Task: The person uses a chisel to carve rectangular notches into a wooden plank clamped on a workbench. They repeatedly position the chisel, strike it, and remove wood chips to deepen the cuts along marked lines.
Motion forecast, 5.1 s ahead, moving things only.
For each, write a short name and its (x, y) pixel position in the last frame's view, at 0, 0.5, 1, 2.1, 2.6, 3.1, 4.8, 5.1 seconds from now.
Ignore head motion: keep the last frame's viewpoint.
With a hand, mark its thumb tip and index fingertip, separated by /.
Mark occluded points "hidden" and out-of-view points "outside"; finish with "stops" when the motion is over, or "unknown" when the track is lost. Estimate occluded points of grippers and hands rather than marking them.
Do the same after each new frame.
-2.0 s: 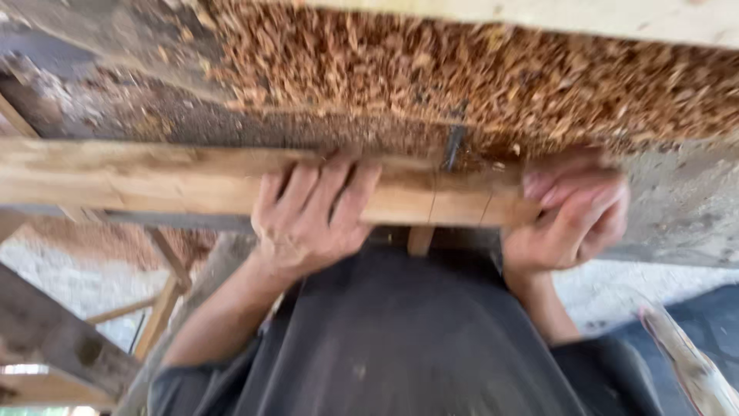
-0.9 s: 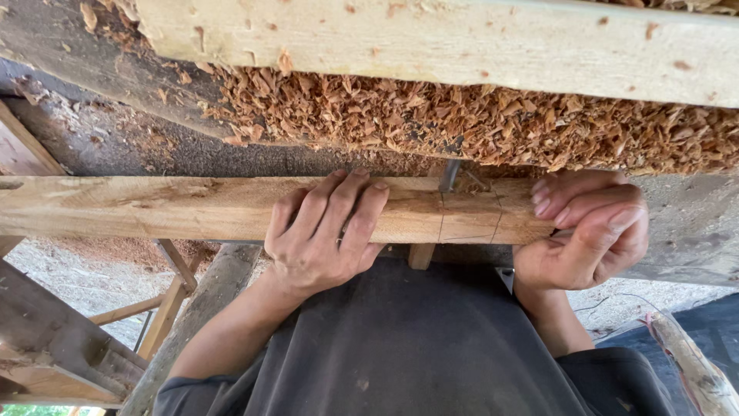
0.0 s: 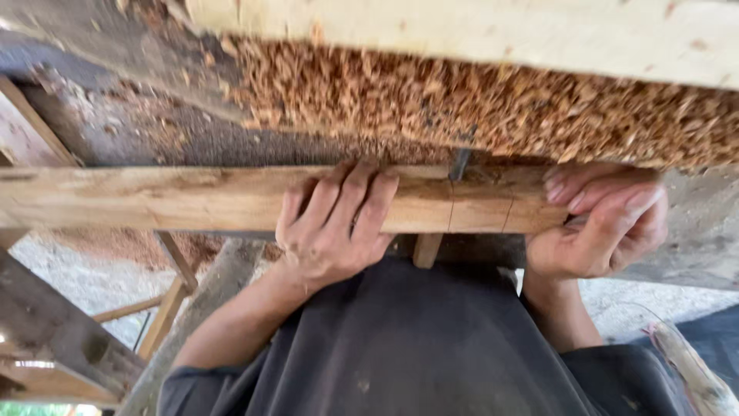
long wooden plank with mortise slots: (260, 199) (267, 204) (244, 213) (230, 198) (226, 214) (221, 258) (355, 304) (183, 400)
left hand: (376, 205)/(377, 170) (379, 206)/(379, 175) (376, 215)/(369, 174) (356, 199)/(354, 167) (361, 208)/(361, 171) (371, 272)/(348, 261) (335, 316)/(276, 286) outside/(16, 403)
right hand: (642, 198)/(592, 201) (614, 210)/(571, 210) (621, 213)/(566, 219) (602, 204)/(556, 208) (578, 212)/(543, 223) (484, 264)/(478, 238) unknown

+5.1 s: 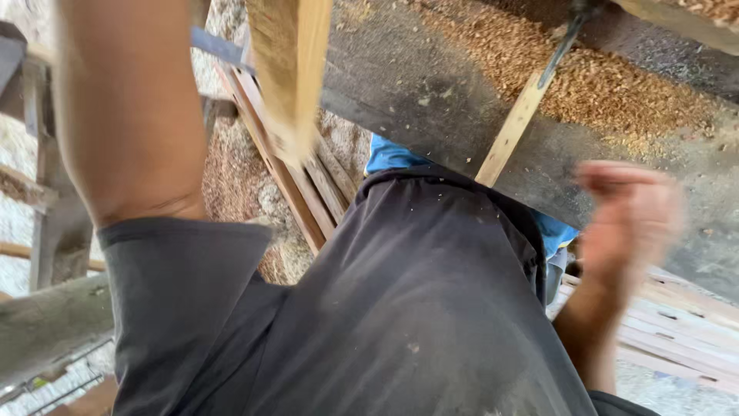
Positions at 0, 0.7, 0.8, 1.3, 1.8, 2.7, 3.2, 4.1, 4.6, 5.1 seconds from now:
long wooden plank with mortise slots: (289, 58) (324, 68) (327, 58) (350, 16) outside outside outside outside outside outside
left hand: (277, 27)/outside (211, 7)/(228, 6) (237, 6)/(260, 21) (430, 106)/(412, 50) (477, 80)/(462, 34) (485, 50)/(471, 21) (489, 43)/(475, 9) (488, 49)/(478, 8) (491, 37)/(481, 6) (494, 33)/outside
right hand: (624, 189)/(606, 172) (574, 181)/(572, 165) (582, 161)/(570, 154) (585, 110)/(575, 117) (621, 85)/(580, 101) (635, 64)/(587, 86) (647, 60)/(596, 82) (652, 61)/(601, 84) (654, 52)/(606, 85) (657, 57)/(611, 86)

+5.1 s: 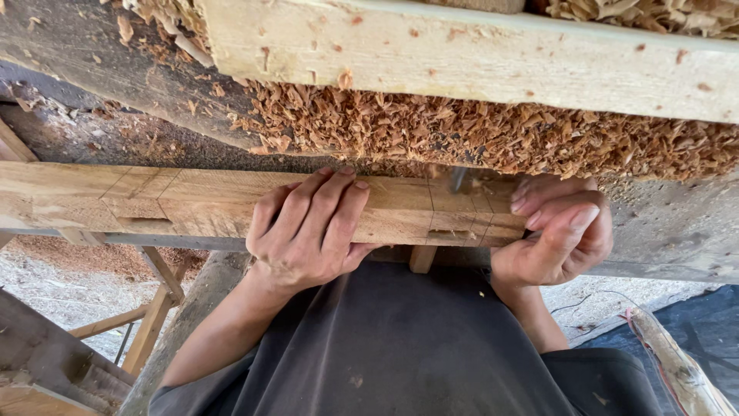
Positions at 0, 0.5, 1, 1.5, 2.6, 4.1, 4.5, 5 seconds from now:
long wooden plank with mortise slots: (231, 205) (225, 203) (229, 209) (233, 215) (223, 221) (239, 208) (238, 209) (228, 199)
right hand: (590, 215)/(545, 223) (590, 222)/(542, 229) (576, 218)/(533, 230) (582, 215)/(538, 228) (588, 217)/(543, 231) (607, 203)/(559, 215) (609, 192)/(563, 203) (606, 202)/(559, 212)

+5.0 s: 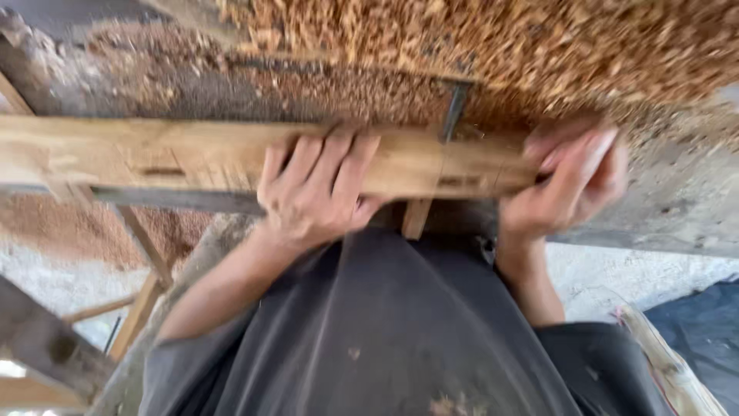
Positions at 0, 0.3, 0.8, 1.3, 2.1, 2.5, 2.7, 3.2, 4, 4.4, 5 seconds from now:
long wooden plank with mortise slots: (237, 156) (232, 150) (234, 156) (231, 146) (221, 175) (216, 161) (221, 159) (239, 222) (297, 197) (323, 170) (353, 147)
left hand: (394, 199)/(368, 146) (396, 176)/(370, 121) (385, 197)/(356, 150) (377, 190)/(350, 143) (378, 194)/(348, 135) (359, 193)/(339, 145) (385, 191)/(352, 140) (363, 234)/(363, 235) (294, 201)/(255, 181) (310, 185)/(292, 143) (347, 146)/(335, 109)
right hand: (599, 157)/(555, 172) (609, 154)/(564, 172) (566, 170)/(531, 190) (588, 156)/(546, 178) (581, 161)/(540, 183) (563, 158)/(525, 180) (558, 167)/(519, 190) (505, 240)/(488, 217) (704, 229)/(669, 217) (483, 197)/(519, 159) (494, 170)/(530, 129)

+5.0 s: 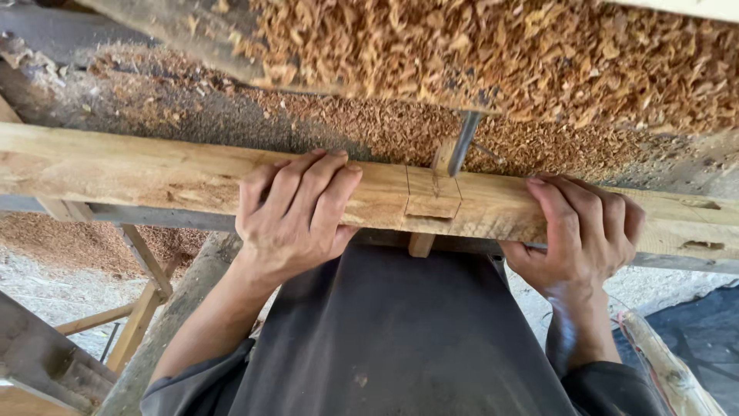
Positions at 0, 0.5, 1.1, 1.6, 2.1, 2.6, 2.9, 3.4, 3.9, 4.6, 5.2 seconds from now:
long wooden plank with mortise slots: (364, 194) (373, 190) (373, 189) (378, 196) (380, 194) (379, 194) (378, 189) (381, 220) (382, 204) (383, 194) (398, 220)
left hand: (358, 198)/(349, 163) (341, 190)/(351, 158) (338, 184)/(349, 159) (350, 203)/(362, 174) (341, 192)/(361, 164) (340, 181)/(359, 159) (331, 190)/(349, 166) (355, 194)/(372, 162) (342, 193)/(361, 172) (340, 187)/(362, 161) (421, 217)/(396, 162)
right hand: (503, 219)/(540, 183) (521, 210)/(543, 182) (516, 210)/(553, 174) (522, 229)/(543, 203) (524, 219)/(549, 192) (530, 209)/(549, 184) (535, 209)/(557, 178) (522, 216)/(544, 193) (526, 218)/(547, 197) (520, 222)/(549, 194) (531, 238)/(556, 197)

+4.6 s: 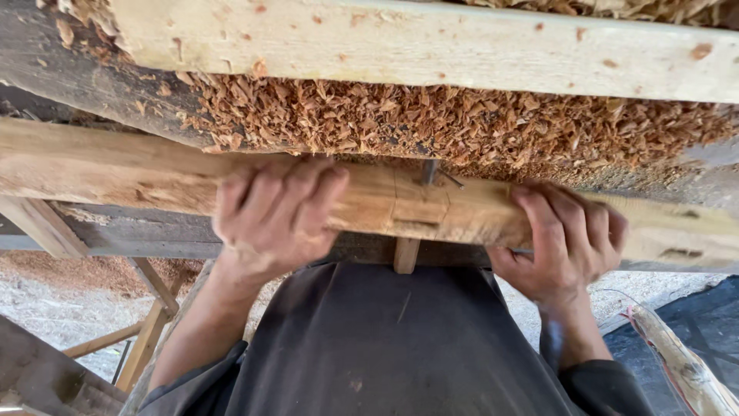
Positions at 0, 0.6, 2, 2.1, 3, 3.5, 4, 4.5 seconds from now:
long wooden plank with mortise slots: (360, 200) (372, 226) (381, 206) (380, 204) (380, 198) (380, 193) (378, 218) (381, 215)
left hand: (316, 196)/(334, 170) (392, 224)/(365, 171) (344, 211)/(357, 179) (344, 209)/(357, 176) (344, 186)/(361, 168) (338, 183)/(354, 160) (344, 217)/(350, 188) (342, 208)/(350, 185)
right hand: (498, 222)/(525, 193) (510, 237)/(530, 196) (530, 209)/(542, 189) (528, 212)/(543, 190) (524, 218)/(542, 194) (525, 216)/(554, 185) (514, 226)/(546, 188) (525, 213)/(546, 184)

